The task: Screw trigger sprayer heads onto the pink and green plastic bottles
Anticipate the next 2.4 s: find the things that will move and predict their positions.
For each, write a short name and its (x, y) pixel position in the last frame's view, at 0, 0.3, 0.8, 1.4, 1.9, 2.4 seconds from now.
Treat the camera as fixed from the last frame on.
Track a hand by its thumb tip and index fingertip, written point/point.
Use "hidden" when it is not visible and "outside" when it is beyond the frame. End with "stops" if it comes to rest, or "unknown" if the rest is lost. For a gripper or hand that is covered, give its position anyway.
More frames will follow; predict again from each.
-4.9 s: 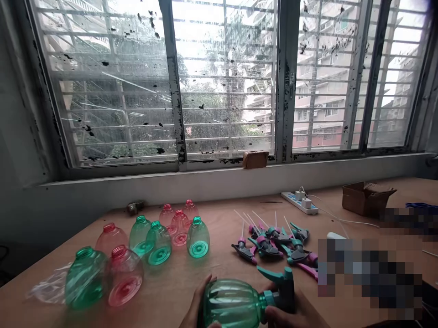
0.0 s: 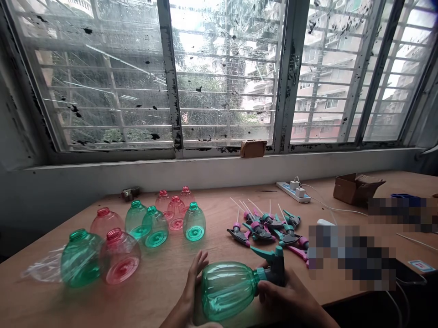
left hand: (216, 322)/(201, 253) (215, 317)/(211, 262) (215, 310)/(210, 259) (217, 326)/(211, 263) (205, 303)/(211, 271) (215, 313)/(210, 268)
right hand: (258, 283)/(257, 274) (258, 284)/(258, 274) (261, 279)/(261, 273) (264, 279)/(259, 279) (263, 271)/(264, 291) (267, 303)/(252, 273)

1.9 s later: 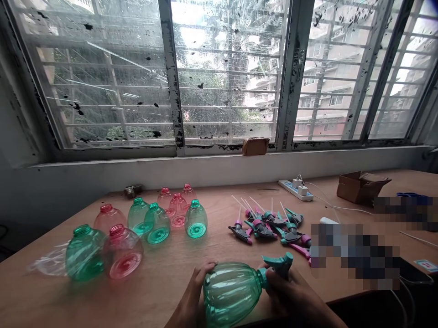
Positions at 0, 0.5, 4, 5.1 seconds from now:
green plastic bottle: (231, 292) (229, 293) (264, 191) (264, 191)
teal and grey trigger sprayer: (278, 269) (281, 258) (264, 172) (264, 172)
green plastic bottle: (196, 220) (196, 220) (205, 268) (213, 255)
left hand: (207, 299)/(212, 267) (216, 309)/(211, 265) (211, 274)/(195, 243) (210, 269)/(197, 247)
right hand: (265, 268)/(265, 288) (269, 300)/(254, 270) (300, 219)/(294, 208) (281, 239)/(283, 224)

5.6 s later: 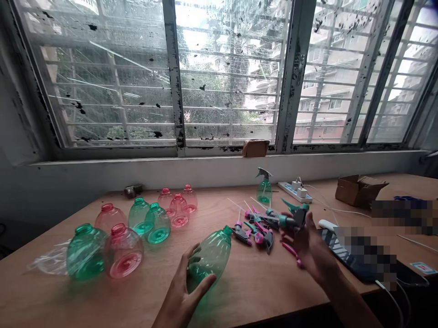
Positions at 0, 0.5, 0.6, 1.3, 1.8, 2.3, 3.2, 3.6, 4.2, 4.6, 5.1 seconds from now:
green plastic bottle: (211, 258) (216, 262) (216, 262) (214, 265) (223, 270) (230, 276) (232, 282) (232, 284) (233, 287) (234, 285) (234, 283)
teal and grey trigger sprayer: (292, 241) (300, 248) (295, 250) (299, 250) (278, 261) (278, 262) (281, 269) (281, 270) (283, 269) stops
left hand: (208, 268)/(199, 244) (212, 280)/(206, 248) (212, 282)/(207, 248) (207, 283)/(205, 248) (211, 293)/(217, 254) (219, 303)/(213, 253) (221, 301)/(212, 253) (226, 320)/(213, 253) (221, 322)/(214, 255) (222, 326)/(216, 257) (221, 314)/(214, 255)

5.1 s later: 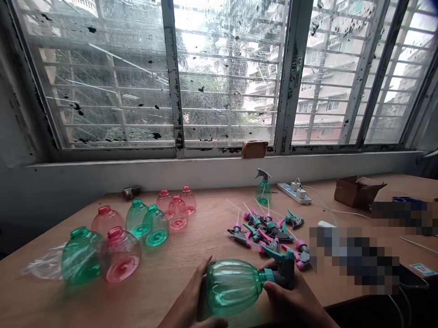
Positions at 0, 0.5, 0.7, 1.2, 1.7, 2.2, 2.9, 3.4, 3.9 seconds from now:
teal and grey trigger sprayer: (283, 270) (284, 270) (284, 271) (283, 271) (283, 271) (283, 270) (283, 272) (282, 273) (280, 278)
left hand: (220, 319)/(212, 258) (219, 309)/(212, 259) outside/(212, 257) outside/(214, 257) (222, 327)/(213, 259) (220, 319)/(211, 257) (214, 312)/(214, 261) stops

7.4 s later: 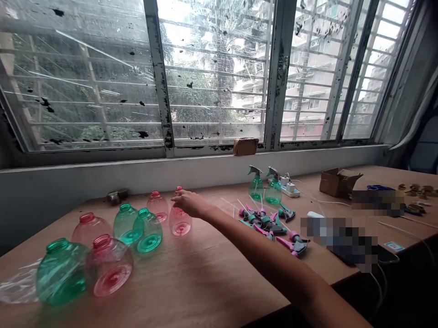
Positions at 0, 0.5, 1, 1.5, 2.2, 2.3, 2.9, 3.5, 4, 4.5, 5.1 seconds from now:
pink plastic bottle: (180, 219) (220, 250) (220, 248) (223, 271) (210, 265) (212, 273) (202, 268) (229, 286) (228, 280) (230, 283) (232, 287)
pink and grey trigger sprayer: (268, 243) (268, 243) (268, 243) (263, 253) (267, 257) (280, 257) (293, 258) (280, 272) (274, 273) stops
right hand: (173, 208)/(172, 204) (208, 238)/(208, 212) (268, 240)/(261, 234) (262, 265)/(256, 245) (260, 262)/(251, 249) (279, 240)/(266, 239) (290, 235)/(283, 238) (268, 265)/(258, 258) (260, 282)/(258, 267) (260, 284)/(257, 274) (260, 284)/(259, 274)

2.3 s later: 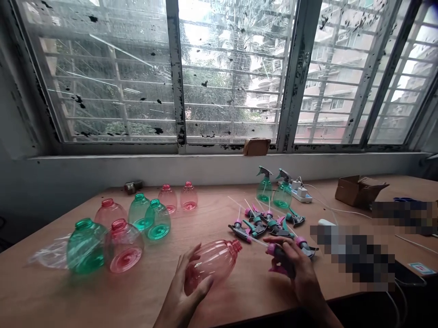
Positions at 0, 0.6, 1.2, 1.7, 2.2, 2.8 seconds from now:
pink plastic bottle: (214, 264) (204, 258) (228, 278) (229, 273) (230, 276) (231, 280)
pink and grey trigger sprayer: (282, 258) (296, 261) (280, 273) (274, 273) (276, 274) (276, 275)
left hand: (206, 270)/(200, 246) (198, 261)/(188, 244) (223, 290)/(217, 254) (222, 287)/(209, 250) (216, 286)/(207, 250) (219, 308)/(207, 247)
right hand: (283, 241)/(269, 240) (295, 238)/(287, 240) (269, 264)/(260, 257) (260, 280)/(259, 266) (259, 281)/(258, 272) (259, 282)/(259, 272)

